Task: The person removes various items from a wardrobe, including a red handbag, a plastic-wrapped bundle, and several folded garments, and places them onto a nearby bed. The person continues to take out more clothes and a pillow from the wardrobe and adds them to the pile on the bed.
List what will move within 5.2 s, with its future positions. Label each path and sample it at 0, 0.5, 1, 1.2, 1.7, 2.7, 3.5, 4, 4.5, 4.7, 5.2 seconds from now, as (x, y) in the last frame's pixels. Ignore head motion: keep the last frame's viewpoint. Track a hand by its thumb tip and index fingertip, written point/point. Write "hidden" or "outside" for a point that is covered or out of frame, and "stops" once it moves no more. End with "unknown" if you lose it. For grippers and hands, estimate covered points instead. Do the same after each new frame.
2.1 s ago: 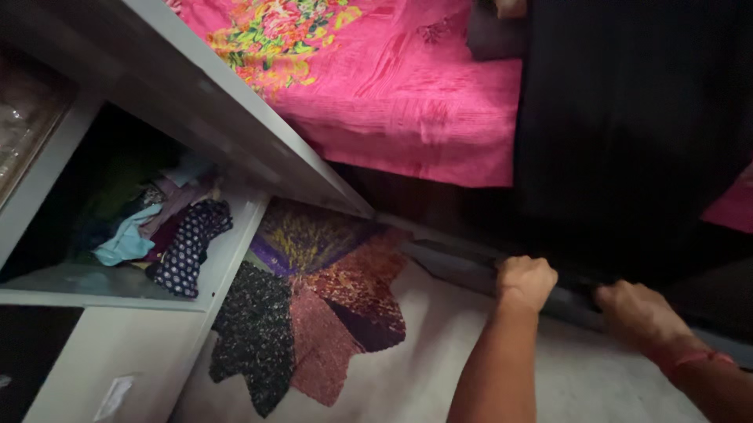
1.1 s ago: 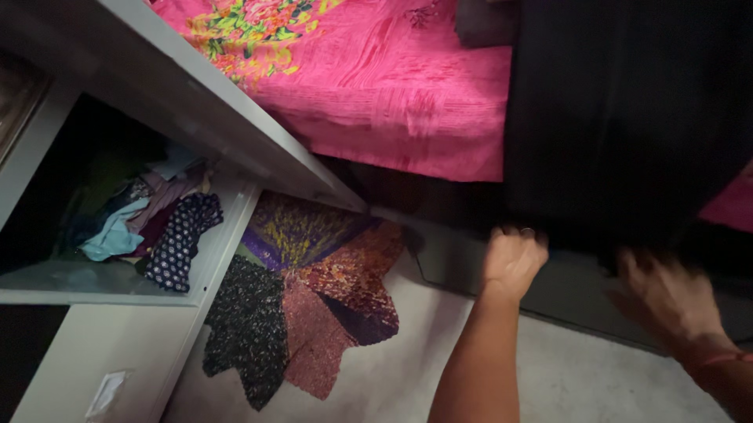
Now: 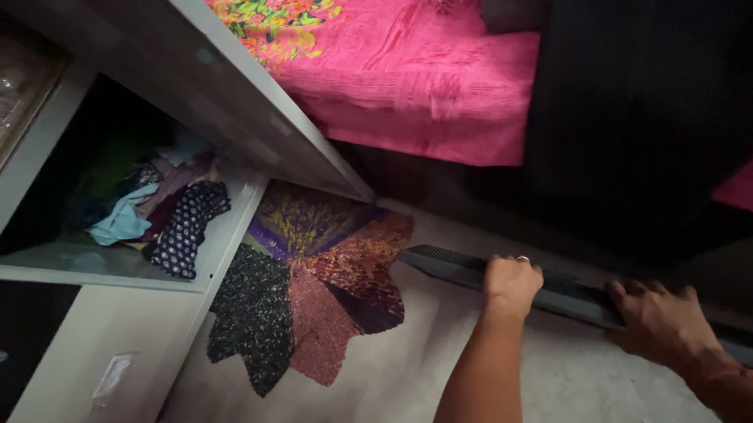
flat dark grey bag: (576, 301) (585, 314) (585, 314) (585, 314) (585, 314) hidden hidden hidden hidden hidden hidden
left hand: (523, 284)/(527, 272) (517, 277)/(523, 264) (496, 184)/(500, 164) (452, 83)/(457, 70) unknown
right hand: (610, 337)/(619, 291) (574, 318)/(575, 241) (565, 187)/(564, 157) (551, 34)/(547, 16) unknown

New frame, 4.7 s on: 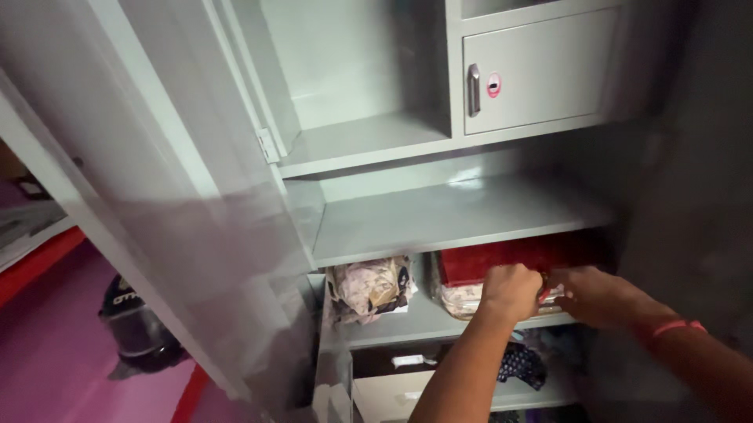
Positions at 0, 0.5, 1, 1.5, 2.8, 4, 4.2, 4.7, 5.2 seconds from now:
left hand: (529, 302)/(529, 295) (471, 276)/(469, 272) (465, 269)/(465, 265) (475, 267)/(473, 263) (459, 276)/(453, 267) (435, 278)/(431, 270) (426, 268)/(419, 259) (424, 258)/(420, 249) (457, 278)/(449, 269)
right hand: (557, 299)/(543, 284) (512, 276)/(508, 269) (495, 275)/(491, 269) (506, 282)/(502, 273) (457, 288)/(456, 266) (444, 277)/(442, 274) (439, 274)/(441, 271) (440, 273)/(441, 272) (457, 283)/(459, 286)

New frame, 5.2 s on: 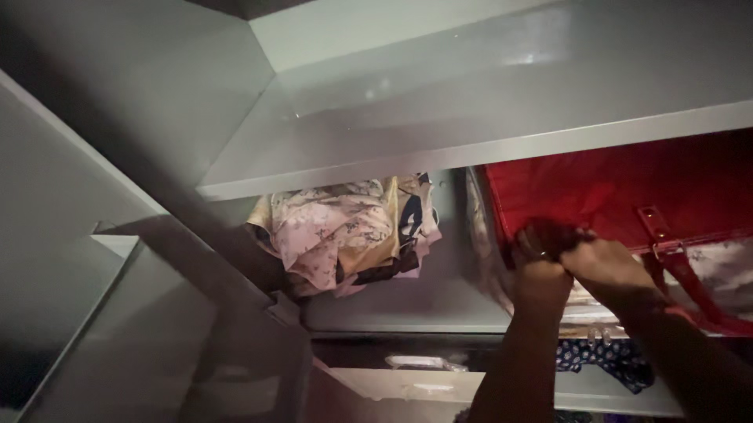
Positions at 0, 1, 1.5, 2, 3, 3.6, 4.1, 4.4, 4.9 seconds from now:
red handbag: (659, 194) (654, 189) (664, 182) (617, 218) (620, 223) (611, 225) (643, 230) (658, 239) (649, 262)
left hand: (573, 254)/(554, 232) (500, 241)/(485, 215) (536, 287)/(500, 236) (530, 327)/(504, 285) (613, 351)/(600, 308) (590, 326)/(591, 272) (626, 343)/(619, 288) (653, 365)/(638, 296) (629, 384)/(626, 337)
right hand: (569, 263)/(570, 266) (614, 232)/(588, 233) (603, 276)/(605, 248) (515, 305)/(503, 302) (618, 335)/(632, 342) (609, 327)/(603, 278) (668, 342)/(633, 293) (704, 364)/(666, 313) (721, 422)/(666, 344)

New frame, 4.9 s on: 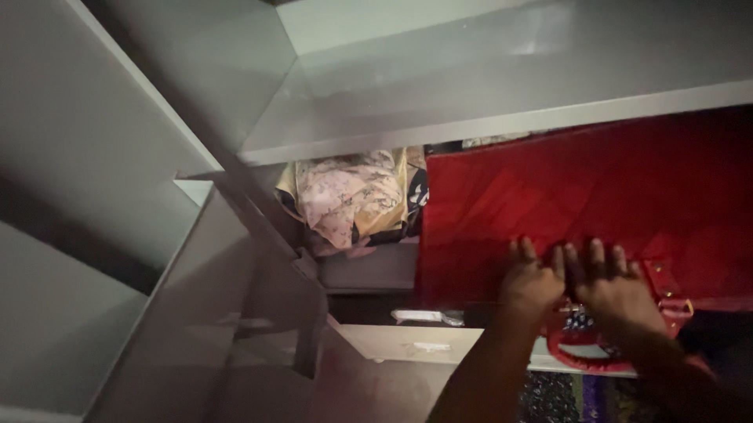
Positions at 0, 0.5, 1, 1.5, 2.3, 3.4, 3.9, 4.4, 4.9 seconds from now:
red handbag: (594, 211) (601, 209) (589, 209) (567, 212) (535, 192) (571, 308) outside hidden hidden
left hand: (556, 284)/(557, 254) (556, 290)/(558, 268) (542, 258)/(550, 240) (509, 232)/(523, 221) (507, 210)/(506, 196) (530, 223)/(547, 200) outside unknown
right hand: (602, 294)/(570, 247) (600, 274)/(588, 246) (615, 256)/(605, 238) (589, 245)/(590, 221) (549, 192)/(566, 179) (622, 297)/(620, 262) unknown

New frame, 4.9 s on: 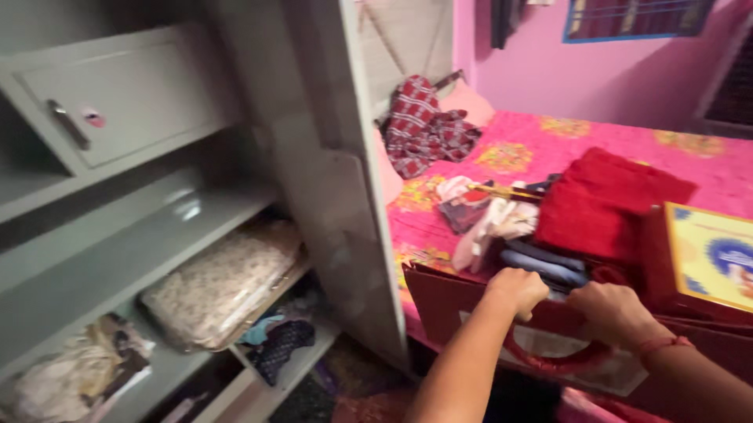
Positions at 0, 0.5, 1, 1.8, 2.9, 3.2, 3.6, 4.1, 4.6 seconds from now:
red handbag: (565, 347) (669, 417) outside outside outside outside outside outside outside
left hand: (520, 315)/(527, 307) (632, 396)/(623, 378) (741, 375)/outside (706, 420)/(712, 415) outside outside outside outside outside
right hand: (584, 330)/(579, 313) (700, 406)/(684, 389) outside outside outside outside outside outside outside

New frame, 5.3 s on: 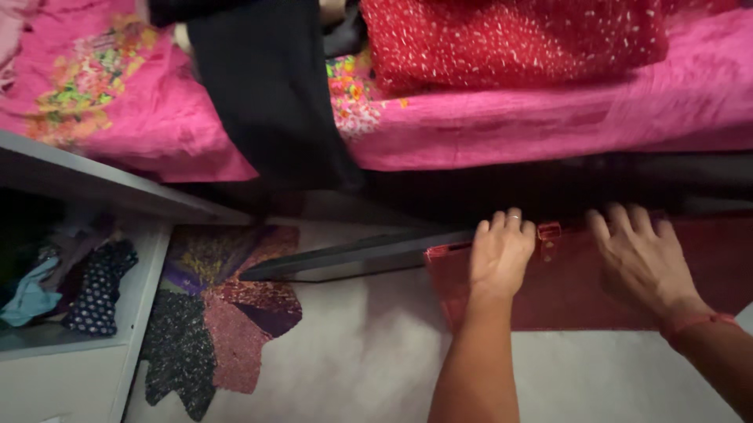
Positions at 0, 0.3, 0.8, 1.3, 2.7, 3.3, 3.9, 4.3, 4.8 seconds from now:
red handbag: (588, 276) (626, 282) (626, 282) hidden hidden hidden hidden hidden hidden
left hand: (515, 244)/(521, 232) (524, 212)/(532, 199) unknown
right hand: (615, 255)/(598, 214) (633, 226)/(607, 188) unknown

